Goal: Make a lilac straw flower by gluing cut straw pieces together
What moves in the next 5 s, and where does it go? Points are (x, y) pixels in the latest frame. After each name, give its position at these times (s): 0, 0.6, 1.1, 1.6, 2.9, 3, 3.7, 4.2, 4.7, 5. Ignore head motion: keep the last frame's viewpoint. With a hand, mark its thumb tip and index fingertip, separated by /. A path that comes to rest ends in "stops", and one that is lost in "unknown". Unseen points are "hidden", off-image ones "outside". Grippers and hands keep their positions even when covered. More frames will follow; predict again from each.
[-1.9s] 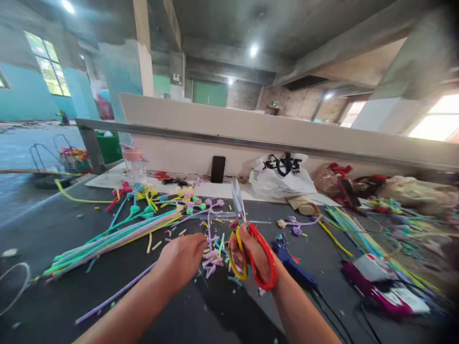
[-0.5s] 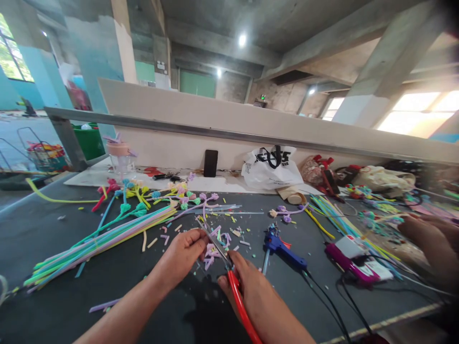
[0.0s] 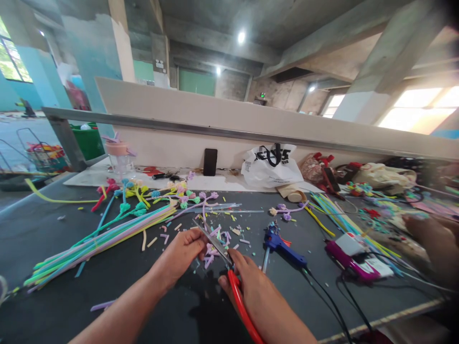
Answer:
long lilac straw: (146, 283) (147, 284) (145, 286) hidden hidden hidden hidden hidden hidden (169, 284)
right hand: (225, 278)/(225, 253) (225, 278)/(223, 255) (225, 280)/(225, 267) (230, 274)/(232, 275) (226, 280)/(228, 268) (226, 280)/(228, 269) (225, 281)/(227, 268) (225, 281)/(227, 271) (224, 282)/(228, 272) (229, 276)/(231, 273)

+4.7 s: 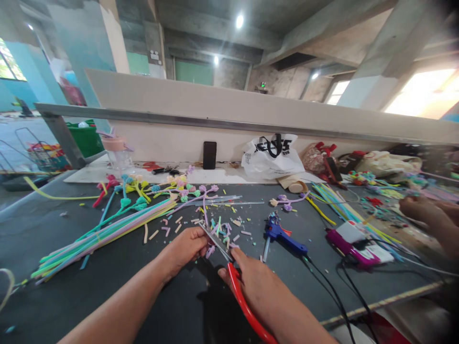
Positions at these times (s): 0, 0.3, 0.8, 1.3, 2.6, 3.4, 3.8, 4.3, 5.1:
red and yellow scissors: (231, 266) (237, 260) (237, 259) (231, 262) (236, 260) (230, 264) stops
long lilac straw: hidden (171, 274) (173, 273) (170, 276) (178, 270) (177, 272) (178, 270) (177, 272) (183, 264)

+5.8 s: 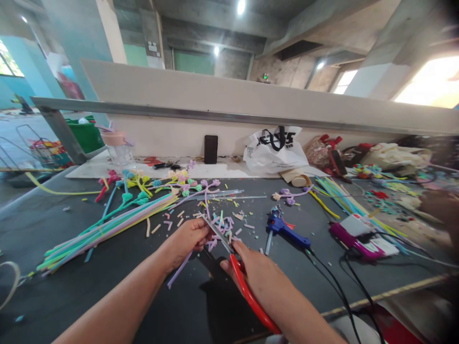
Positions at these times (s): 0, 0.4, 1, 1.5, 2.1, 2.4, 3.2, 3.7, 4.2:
long lilac straw: (186, 258) (188, 258) (187, 258) (189, 257) (189, 257) (189, 257) (189, 254) (192, 249) (192, 251)
left hand: (215, 226)/(215, 237) (216, 227)/(214, 236) (216, 228)/(215, 238) (215, 228)/(213, 236) (216, 228)/(215, 237) (215, 226)/(215, 237) (212, 235)/(212, 238) (213, 228)/(212, 235) (216, 229)/(215, 238)

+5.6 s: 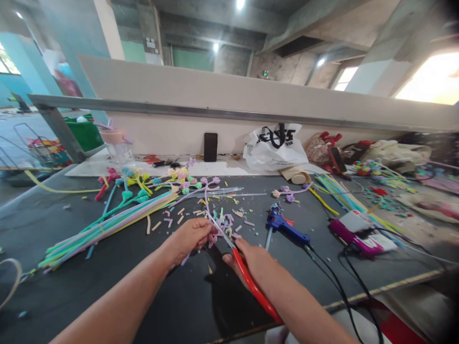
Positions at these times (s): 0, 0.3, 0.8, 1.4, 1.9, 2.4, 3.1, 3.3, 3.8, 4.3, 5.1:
long lilac straw: (194, 246) (193, 244) (192, 247) (196, 241) (198, 237) (201, 234) (203, 232) (204, 231) (206, 232) (206, 228) (207, 226)

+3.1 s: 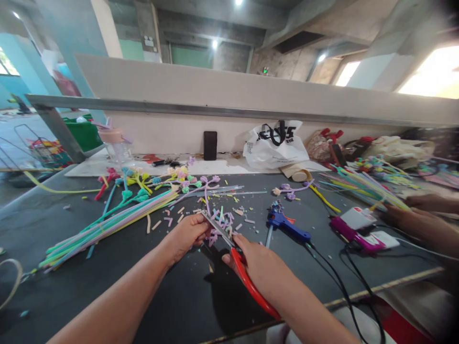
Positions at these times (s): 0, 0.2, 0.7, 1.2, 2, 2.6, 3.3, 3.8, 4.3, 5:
red and yellow scissors: (233, 250) (233, 251) (233, 252) (236, 249) (234, 249) (233, 248) (238, 245) (240, 243) (233, 249) (234, 246)
long lilac straw: (203, 230) (204, 230) (206, 230) (206, 226) stops
right hand: (228, 254)/(231, 242) (228, 254)/(231, 244) (228, 255)/(228, 247) (230, 254)/(233, 244) (228, 252)/(231, 244) (228, 253)/(231, 244) (230, 250)/(235, 248) (231, 249)/(236, 247) (227, 253)/(230, 246) (226, 252)/(233, 256)

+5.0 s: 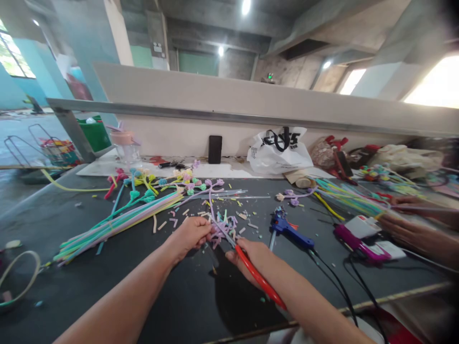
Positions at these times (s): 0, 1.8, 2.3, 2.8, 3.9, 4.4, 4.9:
red and yellow scissors: (237, 249) (183, 262) stops
left hand: (215, 226)/(212, 235) (158, 169)/(155, 164) (203, 195)/(201, 189) (201, 193)/(200, 189) (165, 194)/(164, 192) (173, 196)/(172, 194) unknown
right hand: (230, 255)/(237, 259) (237, 190)/(232, 198) (235, 196)/(230, 200) (232, 196)/(229, 201) (232, 196)/(230, 201) (232, 195)/(230, 200) (235, 194)/(232, 198)

